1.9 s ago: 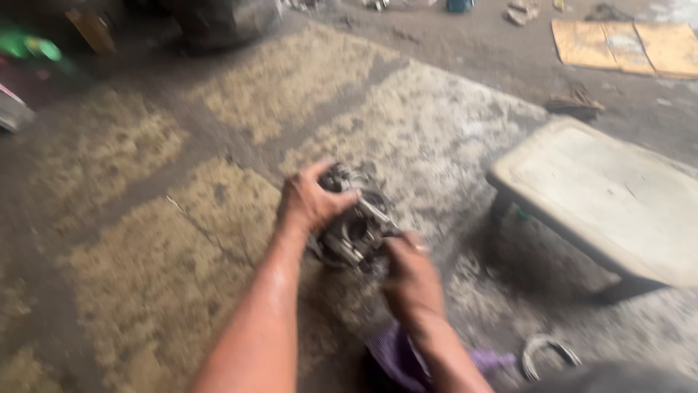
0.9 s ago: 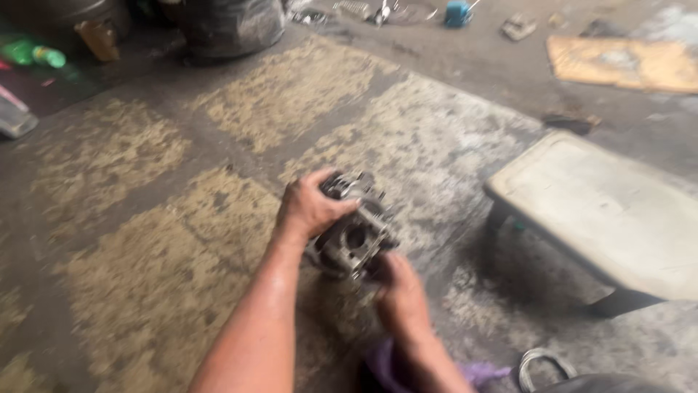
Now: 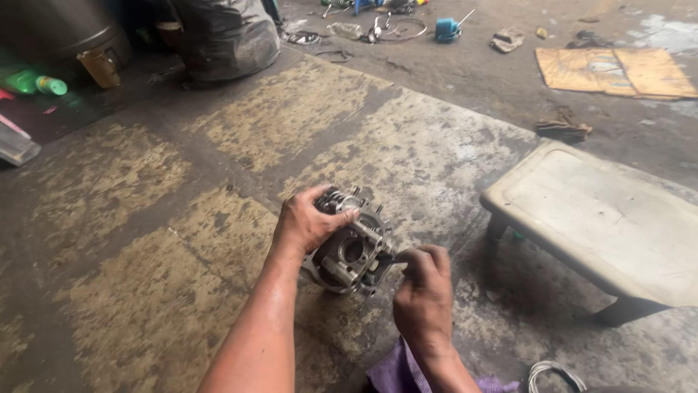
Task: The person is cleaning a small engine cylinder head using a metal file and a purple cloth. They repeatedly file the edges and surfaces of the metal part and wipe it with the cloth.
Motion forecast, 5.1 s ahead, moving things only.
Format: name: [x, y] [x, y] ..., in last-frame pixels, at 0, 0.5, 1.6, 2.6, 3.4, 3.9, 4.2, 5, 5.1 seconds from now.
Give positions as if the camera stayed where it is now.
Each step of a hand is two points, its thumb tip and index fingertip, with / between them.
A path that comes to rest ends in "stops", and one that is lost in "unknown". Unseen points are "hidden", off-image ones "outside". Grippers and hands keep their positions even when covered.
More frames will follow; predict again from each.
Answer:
flat metal file: [397, 260] [385, 276] [380, 279] [377, 281] [383, 285] [381, 288] [378, 281] [380, 284] [372, 282]
left hand: [357, 215]/[326, 188] [358, 217]/[341, 190] stops
right hand: [404, 276]/[385, 267] [390, 277]/[377, 274] [383, 274]/[382, 286] [382, 280]/[386, 291] [392, 293]/[390, 291] [396, 292]/[392, 304] [390, 291]/[389, 292] [386, 297]/[386, 298] [382, 289]/[381, 294]

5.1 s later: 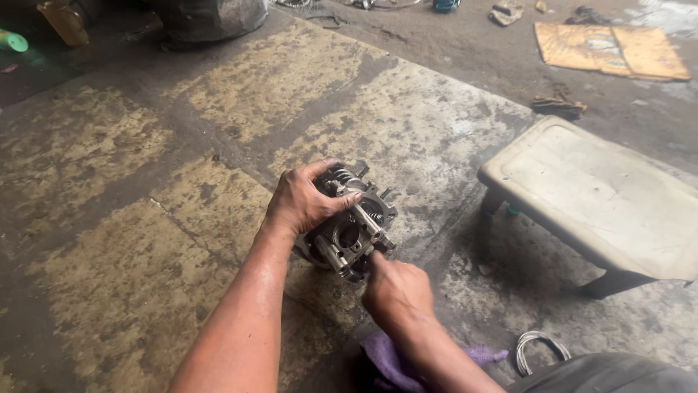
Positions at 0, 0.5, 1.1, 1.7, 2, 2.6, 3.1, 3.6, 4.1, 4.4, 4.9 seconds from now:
flat metal file: [369, 260] [389, 263] [375, 259] [365, 262] [377, 257] [373, 258] [379, 255] [370, 257] [381, 251] [373, 256] [372, 260]
right hand: [379, 267]/[378, 272] [407, 269]/[402, 270] [377, 257]/[374, 265] [380, 264]/[378, 269] [387, 258]/[386, 260] [380, 260]/[378, 268] [389, 259]/[388, 264] [380, 258]/[383, 273] [390, 259]/[391, 259] [379, 257]/[378, 265] [378, 265]/[381, 273]

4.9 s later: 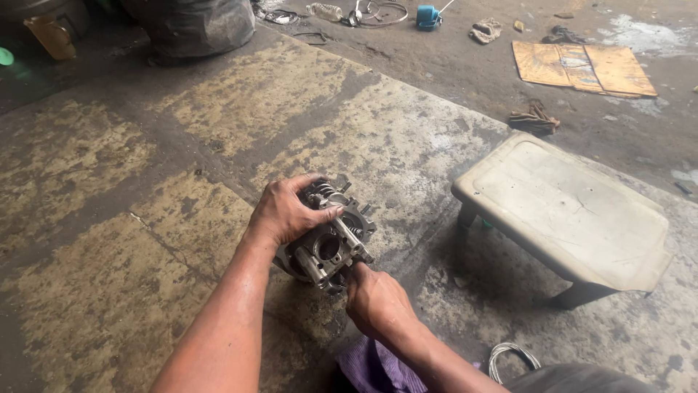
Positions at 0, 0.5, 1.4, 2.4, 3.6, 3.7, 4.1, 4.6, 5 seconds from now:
metal engine cylinder head: [325, 236] [324, 233] [325, 234] [321, 234] [322, 222] [322, 223] [319, 227] [325, 233] [325, 235]
flat metal file: [349, 274] [347, 272] [348, 273] [357, 260] [388, 296] [381, 281] [348, 260] [349, 265] [349, 269]
left hand: [339, 212]/[320, 179] [336, 210]/[316, 177] [338, 211]/[315, 178] [333, 211]/[311, 178] [337, 193]/[323, 166] [337, 196]/[325, 166] [332, 203]/[319, 171] [341, 215]/[329, 177] [343, 215]/[330, 177]
right hand: [354, 279]/[358, 287] [353, 276]/[355, 282] [357, 264]/[357, 288] [365, 265]/[361, 264] [399, 288]/[397, 290] [393, 273]/[391, 284] [353, 266]/[340, 260] [353, 277]/[350, 281] [362, 276]/[349, 277]

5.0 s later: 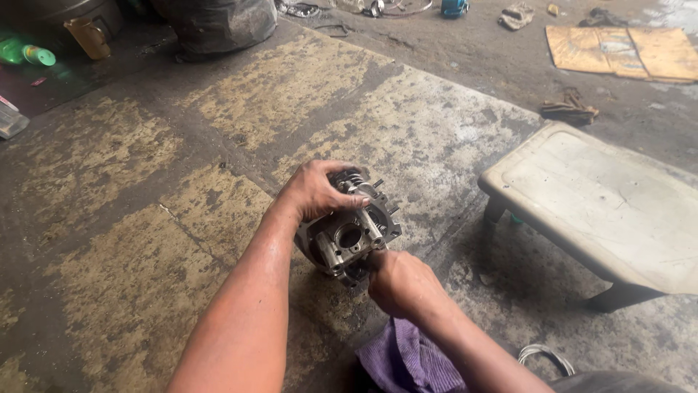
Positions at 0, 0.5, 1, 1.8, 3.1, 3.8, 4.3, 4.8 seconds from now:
metal engine cylinder head: [347, 228] [349, 224] [342, 222] [338, 223] [333, 223] [332, 221] [333, 225] [329, 219]
flat metal file: [371, 264] [364, 266] [357, 268] [374, 255] [359, 256] [356, 257] [361, 255] [384, 246]
left hand: [365, 208]/[352, 169] [365, 204]/[351, 165] [357, 196]/[342, 161] [349, 197]/[333, 164] [340, 197]/[326, 167] [337, 198]/[321, 169] [338, 199]/[321, 168] [322, 189]/[302, 172]
right hand: [383, 271]/[370, 272] [377, 263]/[372, 265] [373, 271]/[372, 259] [385, 263]/[376, 255] [384, 257]/[371, 267] [373, 263]/[357, 246] [375, 256]/[370, 250] [397, 248]/[400, 253]

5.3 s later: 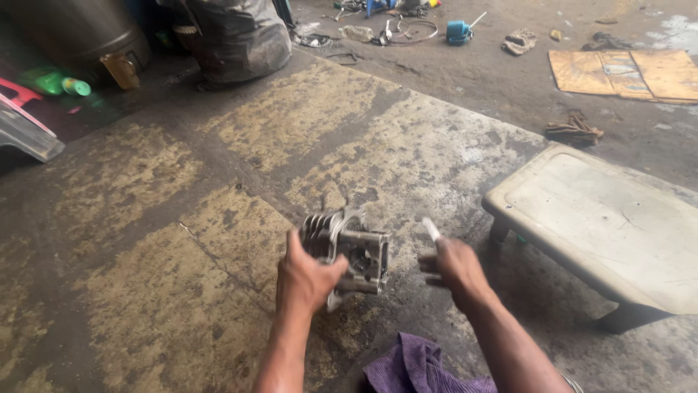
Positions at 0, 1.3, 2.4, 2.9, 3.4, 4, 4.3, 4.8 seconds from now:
metal engine cylinder head: [345, 255] [386, 288] [393, 287] [388, 289] [391, 288] [394, 286] [395, 295] [367, 280]
flat metal file: [435, 281] [452, 326] [411, 309] [412, 302] [407, 304] [409, 303] [417, 307] [429, 315]
left hand: [335, 257]/[308, 238] [410, 319]/[358, 281] [415, 346]/[375, 289] [407, 343]/[373, 289] [410, 337]/[380, 290] [411, 343]/[377, 287] [412, 342]/[380, 293] [363, 312]/[329, 264]
right hand: [443, 242]/[437, 246] [451, 350]/[440, 335] [413, 307]/[405, 320] [420, 311]/[413, 304] [414, 307]/[417, 313] [411, 303]/[404, 313] [410, 309]/[415, 313] [447, 324]/[440, 322]

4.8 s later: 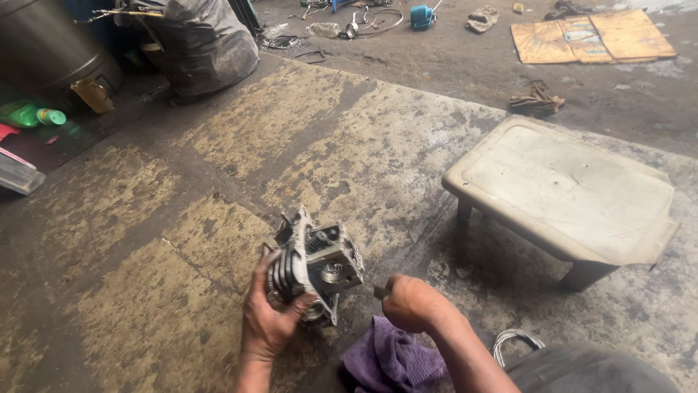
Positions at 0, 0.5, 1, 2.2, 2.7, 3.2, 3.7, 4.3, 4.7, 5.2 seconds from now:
metal engine cylinder head: [314, 266] [306, 263] [299, 252] [306, 241] [300, 239] [304, 240] [306, 240] [301, 242] [297, 242] [295, 241]
flat metal file: [383, 293] [349, 251] hidden [364, 259] hidden hidden hidden hidden hidden hidden
left hand: [309, 296]/[279, 256] [303, 273]/[277, 240] [297, 256]/[276, 226] [313, 248]/[300, 215] [307, 242]/[289, 208] [309, 250]/[300, 214] [313, 248]/[296, 211] [306, 250]/[294, 213] [300, 247]/[291, 212] [297, 244]/[286, 211]
right hand: [397, 299]/[394, 299] [355, 256]/[352, 256] [349, 249]/[352, 254] [365, 254]/[365, 264] [357, 243]/[364, 245] [358, 256]/[370, 271] [361, 251]/[364, 259] [358, 256]/[358, 265] [352, 244]/[360, 248] [357, 243]/[355, 247]

